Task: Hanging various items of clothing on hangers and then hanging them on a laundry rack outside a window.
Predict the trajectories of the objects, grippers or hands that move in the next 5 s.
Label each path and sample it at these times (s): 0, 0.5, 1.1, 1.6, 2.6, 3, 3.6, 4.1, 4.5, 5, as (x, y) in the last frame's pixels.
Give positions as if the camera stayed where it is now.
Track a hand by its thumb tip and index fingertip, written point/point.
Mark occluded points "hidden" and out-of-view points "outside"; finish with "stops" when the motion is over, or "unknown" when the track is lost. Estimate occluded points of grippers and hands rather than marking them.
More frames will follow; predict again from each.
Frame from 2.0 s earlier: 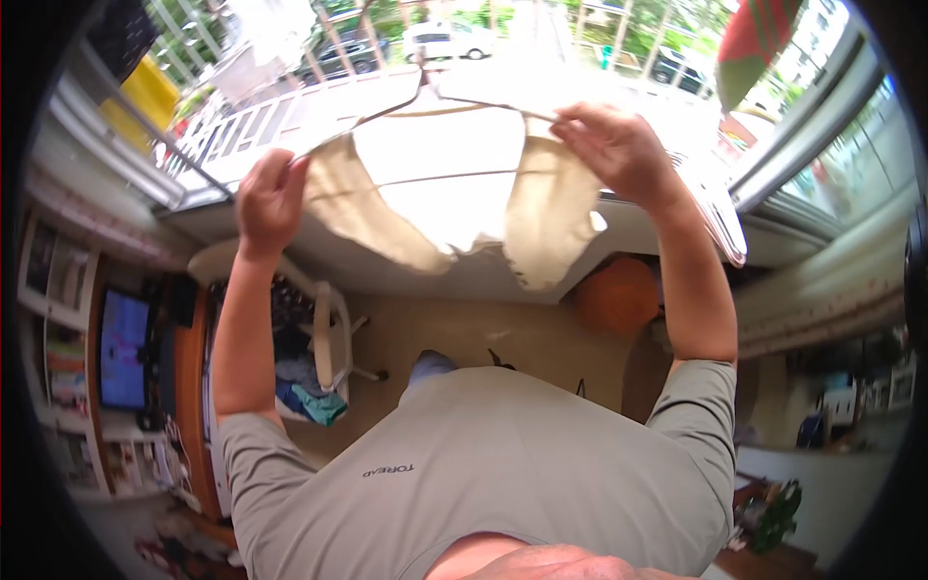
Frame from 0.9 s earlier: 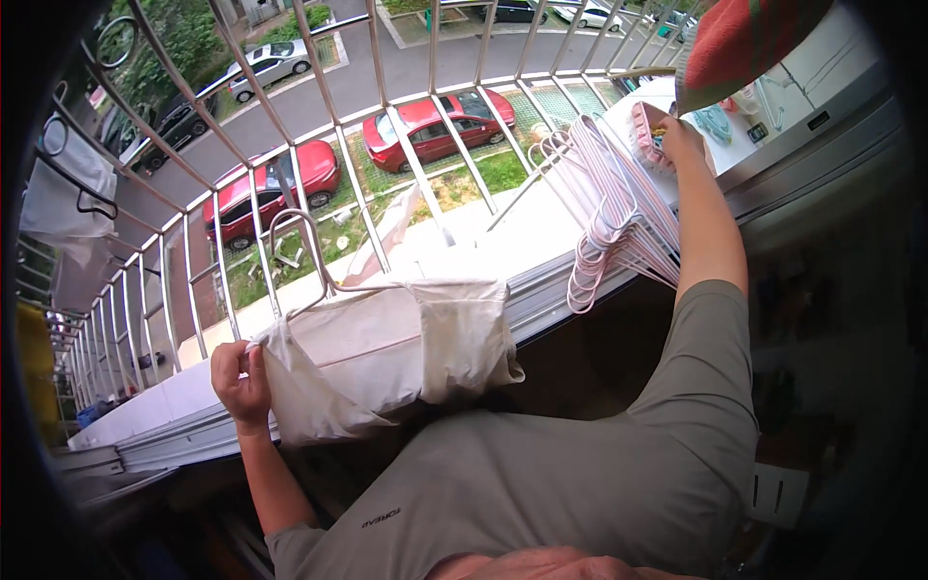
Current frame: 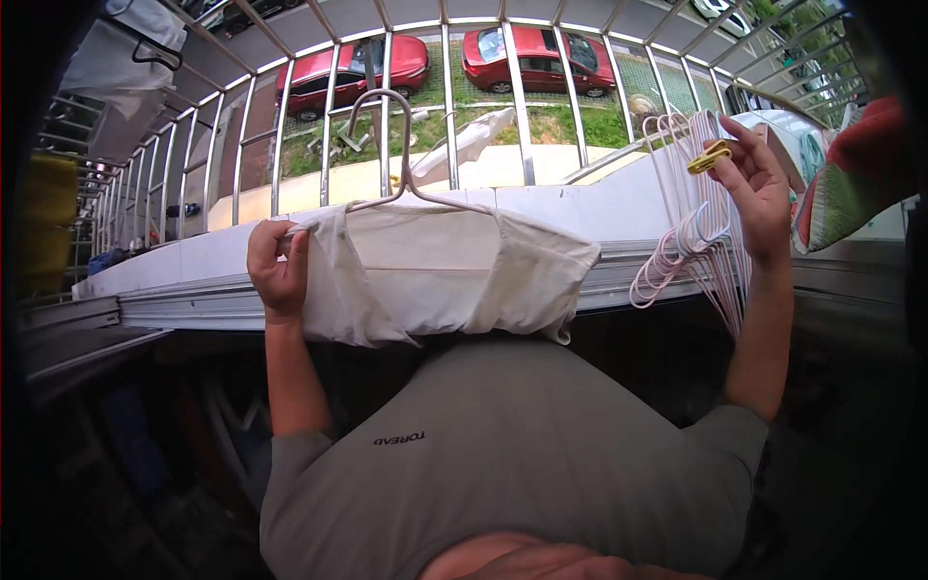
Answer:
cream buttoned vest: (435, 278) (437, 274) (431, 280) (437, 275) (295, 465) (222, 409) (84, 367) hidden hidden hidden
pale pink clothes hanger: (415, 215) (407, 212) (402, 216) (407, 211) (306, 421) (157, 435) hidden hidden hidden hidden
yellow clothespin: (709, 158) (544, 220) (515, 220) (520, 213) (274, 328) (150, 398) hidden hidden hidden hidden
yellow clothespin: hidden hidden hidden hidden (208, 423) (158, 489) hidden hidden hidden hidden
left hand: (303, 230)/(295, 233) (300, 230)/(293, 236) (298, 232)/(293, 239) (303, 229)/(296, 234) (225, 414)/(213, 414) (169, 503)/(169, 509) unknown
right hand: (725, 164)/(724, 126) (561, 242)/(550, 189) (782, 179)/(787, 181) (782, 152)/(790, 154) (214, 429)/(204, 408) unknown

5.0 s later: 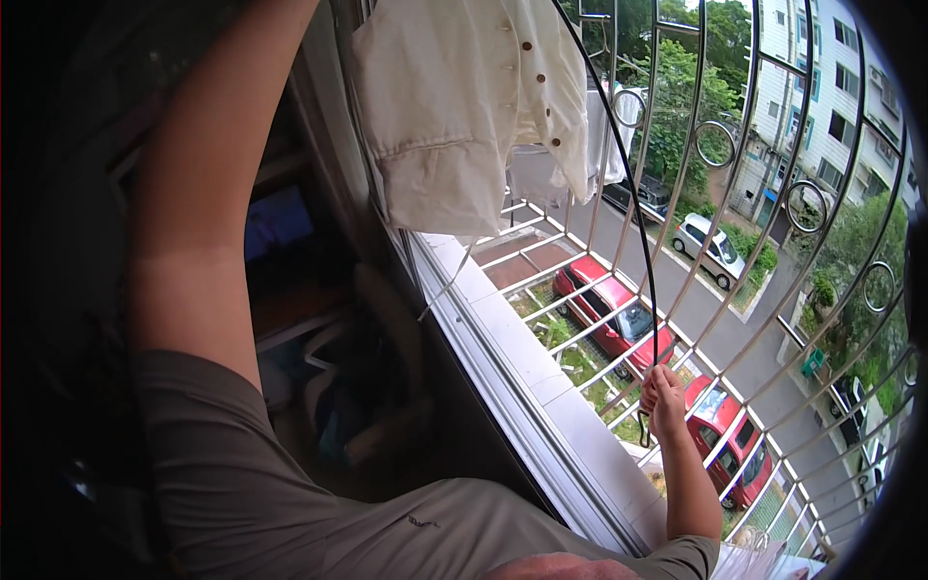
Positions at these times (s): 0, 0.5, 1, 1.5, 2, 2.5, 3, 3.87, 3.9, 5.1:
cream buttoned vest: (467, 99) (528, 32) (470, 10) outside (406, 14) (393, 15) hidden hidden hidden hidden
black clothes pole with wrist loop: (631, 181) (622, 121) (530, 45) (496, 33) (502, 55) (665, 14) (705, 162) hidden hidden hidden
green striped T-shirt: (333, 438) (333, 438) (333, 438) (333, 438) (333, 438) (333, 438) (333, 438) (349, 447) (348, 445) (338, 384)
dark blue garment: hidden hidden hidden hidden hidden hidden hidden (326, 401) (326, 401) (315, 351)
left hand: outside (377, 159)/(389, 134) (248, 341)/(247, 339) (255, 355)/(256, 355) (275, 350)/(276, 350) (311, 355)/(313, 355) (328, 429)/(330, 428) (342, 425)/(340, 423) (340, 423)/(337, 419) (320, 370)/(324, 375)
right hand: (657, 368)/(649, 385) (642, 219)/(628, 220) (552, 110)/(542, 115) (500, 62)/(492, 67) (515, 102)/(510, 108) (668, 95)/(654, 91) (702, 173)/(693, 169) (527, 372)/(540, 366) (529, 372)/(542, 367) (542, 384)/(550, 371)

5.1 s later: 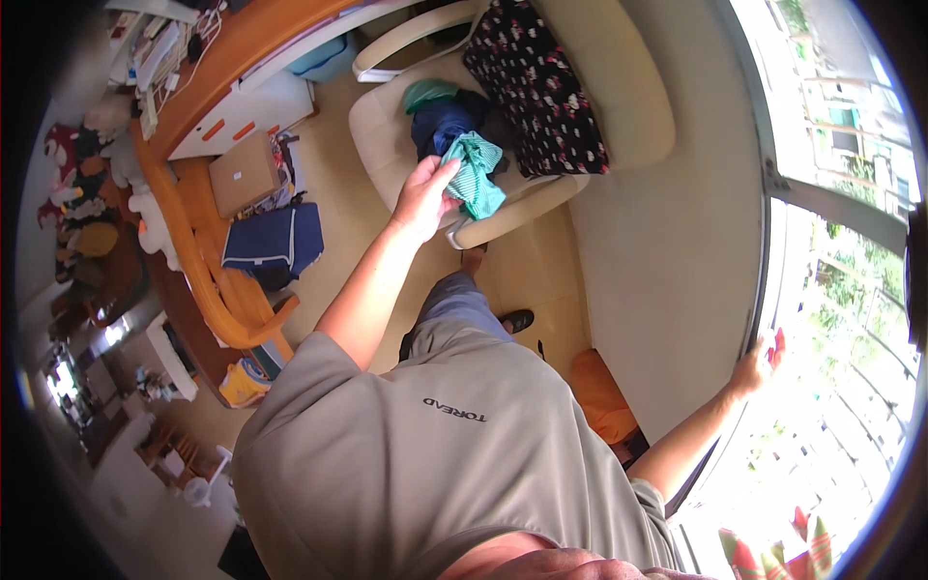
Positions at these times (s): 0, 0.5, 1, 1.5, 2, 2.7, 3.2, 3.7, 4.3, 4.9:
green striped T-shirt: (473, 171) (721, 277) (743, 261) (742, 381) (769, 518) (654, 538) (641, 501) (629, 483) (664, 490) (673, 520)
dark blue garment: (442, 125) (596, 260) (611, 248) (469, 175) (456, 192) stops
left hand: (454, 163)/(457, 168) (706, 275)/(720, 240) (727, 211)/(724, 173) (405, 119)/(394, 109) (712, 381)/(712, 372) (717, 518)/(707, 510) (672, 457)/(684, 462) (636, 468)/(636, 471) (681, 496)/(699, 494) (695, 514)/(712, 512)
right hand: (767, 339)/(779, 331) (711, 291)/(717, 260) (793, 322)/(791, 277) (891, 398)/(895, 360) unknown

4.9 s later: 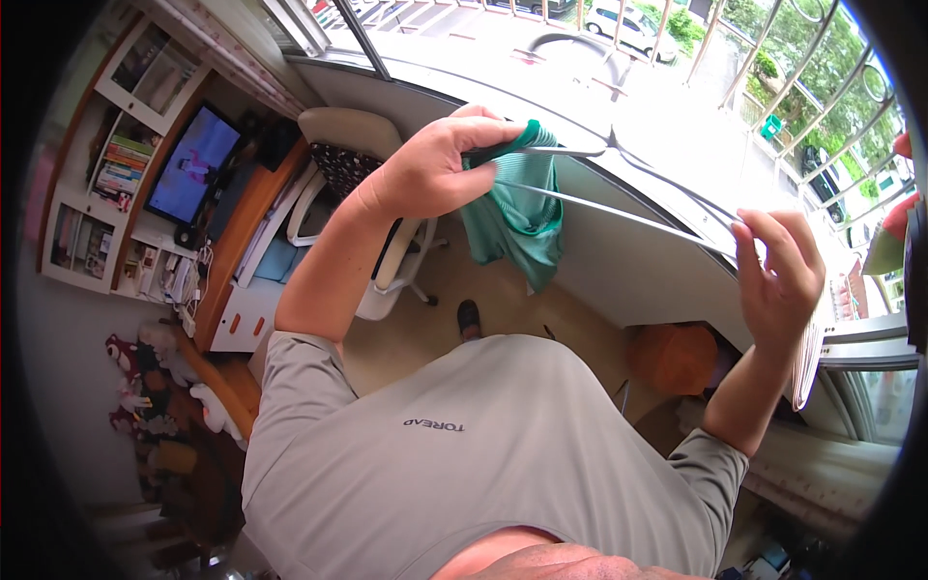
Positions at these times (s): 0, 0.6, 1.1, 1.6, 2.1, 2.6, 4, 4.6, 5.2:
green striped T-shirt: (515, 210) (457, 226) (456, 202) (399, 204) (393, 183) (394, 153) hidden outside outside
pale blue-grey clothes hanger: (609, 171) (494, 131) (387, 157) (350, 137) (284, 130) (319, 63) hidden hidden hidden
left hand: (491, 165)/(527, 143) (450, 138)/(458, 141) (362, 167)/(364, 162) (318, 135)/(320, 130) (272, 139)/(269, 133) (292, 76)/(293, 75) unknown
right hand: (742, 223)/(750, 211) (530, 253)/(530, 229) (548, 159)/(558, 146) (489, 158)/(477, 126) (500, 102)/(496, 77) (408, 57)/(412, 50) outside (624, 38)/(622, 53) (618, 34)/(615, 50)

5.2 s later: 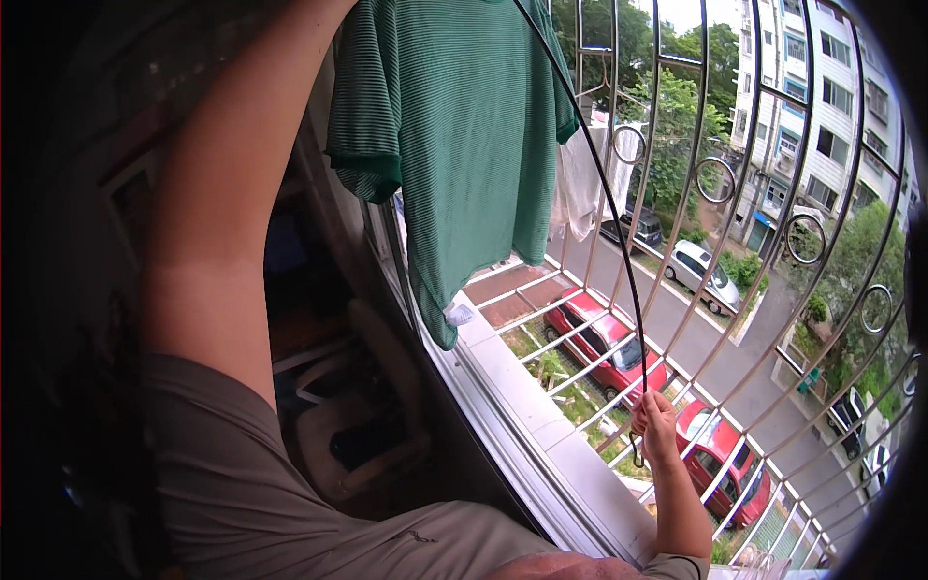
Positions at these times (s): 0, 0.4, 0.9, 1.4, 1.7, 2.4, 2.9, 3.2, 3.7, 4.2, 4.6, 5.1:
black clothes pole with wrist loop: (610, 196) (601, 148) (528, 79) (486, 65) (479, 56) (487, 90) (644, 160) (654, 195) (640, 186) hidden hidden hidden
green striped T-shirt: (457, 145) (514, 97) (489, 53) (463, 49) (478, 36) (480, 70) (480, 70) (480, 70) (480, 70) hidden hidden hidden
dark blue garment: (360, 444) (360, 444) (360, 444) (360, 444) (360, 444) (360, 444) (360, 444) (360, 444) (360, 444) (360, 444) (356, 443) (323, 416)
left hand: outside (438, 231)/(463, 168) (254, 392)/(256, 369) (234, 424)/(234, 412) (242, 416)/(244, 405) (261, 408)/(264, 400) (294, 420)/(299, 414) (315, 462)/(319, 458) (333, 473)/(335, 475) (364, 472)/(363, 472) (374, 466)/(370, 463) (328, 434)/(343, 426)
right hand: (651, 393)/(640, 409) (638, 294)/(626, 305) (565, 159)/(553, 169) (530, 137)/(520, 147) (523, 114)/(513, 123) (542, 178)/(535, 190) (675, 138)/(660, 138) (679, 194)/(667, 194) (599, 366)/(616, 359) (524, 418)/(540, 414) (527, 421)/(541, 419) (476, 429)/(481, 414)

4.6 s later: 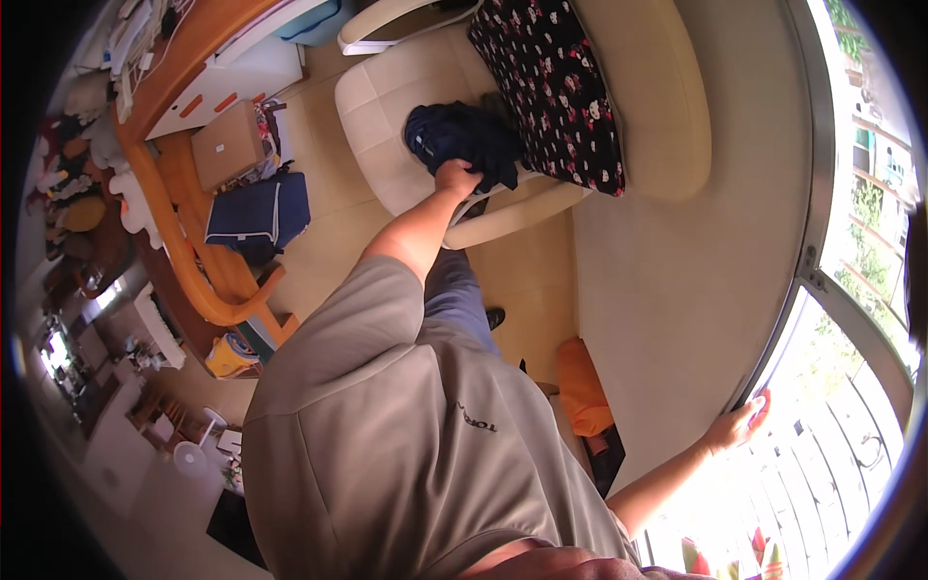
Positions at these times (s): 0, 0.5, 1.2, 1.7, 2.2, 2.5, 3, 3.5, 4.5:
dark blue garment: (457, 139) (465, 192) (605, 481) (533, 406) (379, 164) (400, 150) stops
grey garment: (496, 110) (496, 110) (496, 110) (496, 110) (496, 110) (496, 110) (486, 146) (558, 396) (590, 477)
left hand: (479, 177)/(468, 164) (472, 227)/(502, 201) (543, 471)/(563, 441) (516, 387)/(545, 376) (405, 151)/(414, 144) (462, 166)/(470, 144) (486, 147)/(484, 142) (504, 492)/(517, 488) (630, 518)/(635, 504)
right hand: (761, 402)/(765, 392) (737, 408)/(755, 405) (632, 489)/(627, 475) (509, 469)/(516, 435) (533, 356)/(535, 342) (528, 374)/(530, 367) (521, 382)/(523, 374) (577, 398)/(570, 358) (538, 482)/(544, 478)

